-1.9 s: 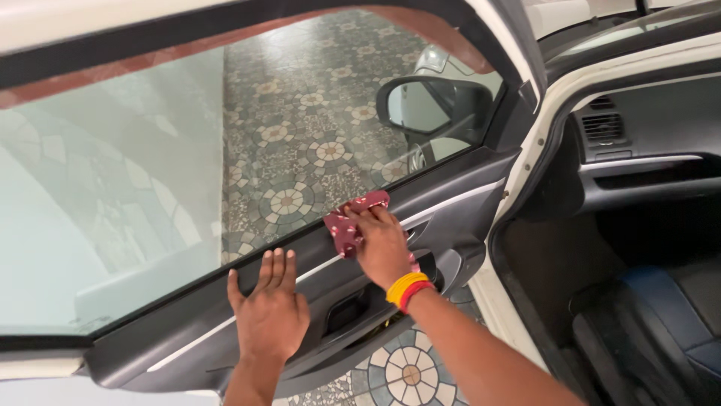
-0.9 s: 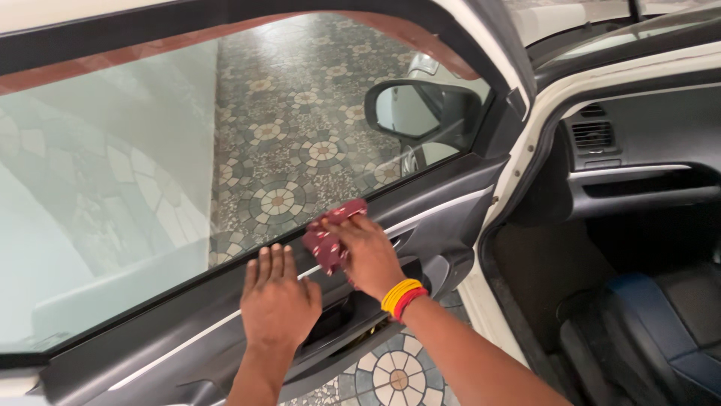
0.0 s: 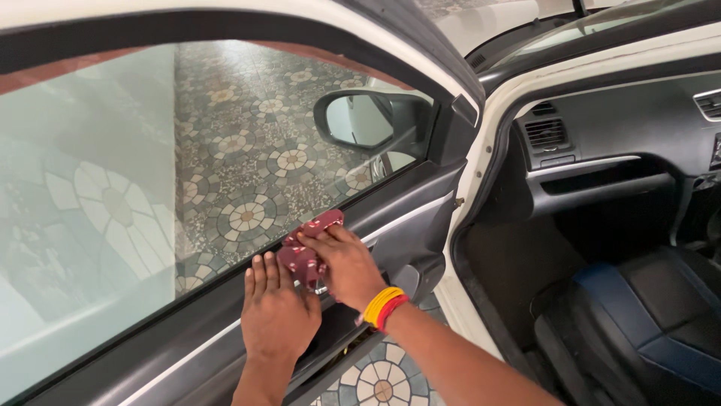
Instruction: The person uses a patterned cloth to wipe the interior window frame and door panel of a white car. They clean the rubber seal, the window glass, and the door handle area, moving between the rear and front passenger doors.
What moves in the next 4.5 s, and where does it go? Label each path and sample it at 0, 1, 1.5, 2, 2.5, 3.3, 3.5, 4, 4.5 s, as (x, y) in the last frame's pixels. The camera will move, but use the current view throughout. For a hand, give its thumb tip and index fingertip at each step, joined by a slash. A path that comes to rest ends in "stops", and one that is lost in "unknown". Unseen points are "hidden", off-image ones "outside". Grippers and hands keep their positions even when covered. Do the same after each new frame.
maroon patterned cloth: (309, 246) (341, 228) (362, 216) (387, 206) (394, 198) (375, 208) (409, 188) (393, 193) (401, 188)
left hand: (305, 289)/(276, 258) (340, 271)/(318, 241) (348, 259)/(329, 226) (364, 254)/(348, 223) (367, 254)/(351, 219) (364, 256)/(348, 221) (364, 254)/(350, 218) (371, 252)/(360, 211) (373, 251)/(360, 211)
right hand: (325, 261)/(303, 232) (357, 246)/(337, 217) (373, 231)/(358, 203) (394, 223)/(382, 195) (396, 219)/(384, 194) (388, 232)/(374, 199) (412, 205)/(403, 178) (400, 212)/(391, 183) (408, 204)/(400, 183)

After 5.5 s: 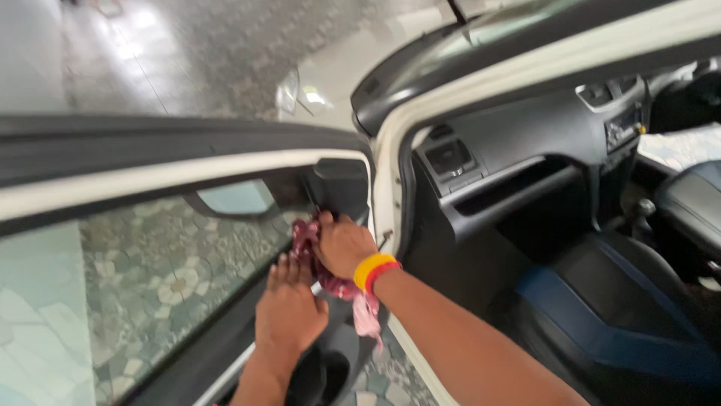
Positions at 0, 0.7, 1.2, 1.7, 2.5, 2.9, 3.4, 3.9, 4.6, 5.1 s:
maroon patterned cloth: (319, 255) (355, 262) (348, 252) (323, 267) (288, 232) (297, 236) (298, 239) (352, 181) (375, 209) (338, 252)
left hand: (315, 301)/(300, 258) (313, 307)/(299, 261) (317, 305)/(302, 261) (308, 310)/(298, 266) (267, 305)/(255, 256) (270, 305)/(253, 256) (279, 304)/(261, 255) (317, 226)/(316, 176) (294, 232)/(306, 178) (282, 307)/(270, 251)
right hand: (317, 248)/(330, 225) (361, 268)/(349, 234) (343, 261)/(357, 241) (320, 258)/(326, 233) (279, 251)/(306, 197) (289, 252)/(312, 193) (303, 247)/(308, 200) (346, 201)/(355, 172) (372, 194)/(371, 185) (334, 273)/(325, 247)

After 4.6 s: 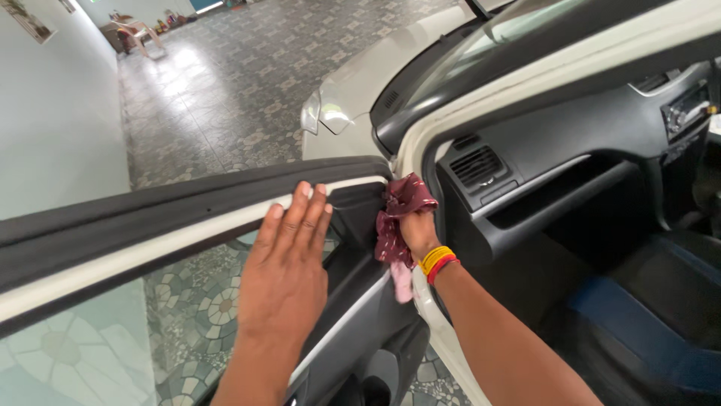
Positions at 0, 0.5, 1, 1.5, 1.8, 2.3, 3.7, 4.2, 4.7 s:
maroon patterned cloth: (399, 219) (363, 266) (347, 262) (290, 320) (270, 341) outside outside outside outside
left hand: (313, 256)/(321, 200) (307, 331)/(292, 275) outside/(227, 377) outside outside outside outside outside outside
right hand: (395, 203)/(393, 194) (360, 289)/(349, 262) (333, 286)/(326, 261) (286, 351)/(276, 316) (258, 372)/(254, 338) outside outside outside outside

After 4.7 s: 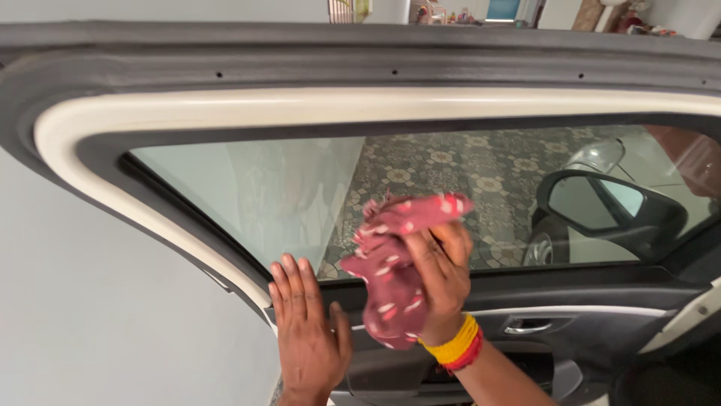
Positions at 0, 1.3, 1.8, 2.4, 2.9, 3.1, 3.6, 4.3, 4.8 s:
maroon patterned cloth: (399, 259) (275, 218) (268, 235) (253, 181) (331, 173) (374, 172) (484, 171) (542, 195) (555, 205)
left hand: (334, 308)/(298, 265) (224, 277)/(175, 216) (218, 269)/(172, 205) (247, 257)/(196, 192) (336, 250)/(297, 189) (380, 247)/(348, 188) (486, 246)/(464, 190) (548, 263)/(537, 209) (559, 269)/(558, 217)
right hand: (382, 269)/(400, 229) (262, 240)/(240, 201) (239, 258)/(219, 219) (225, 219)/(196, 171) (322, 212)/(306, 178) (368, 207)/(357, 178) (479, 205)/(472, 184) (546, 221)/(543, 207) (555, 228)/(552, 215)

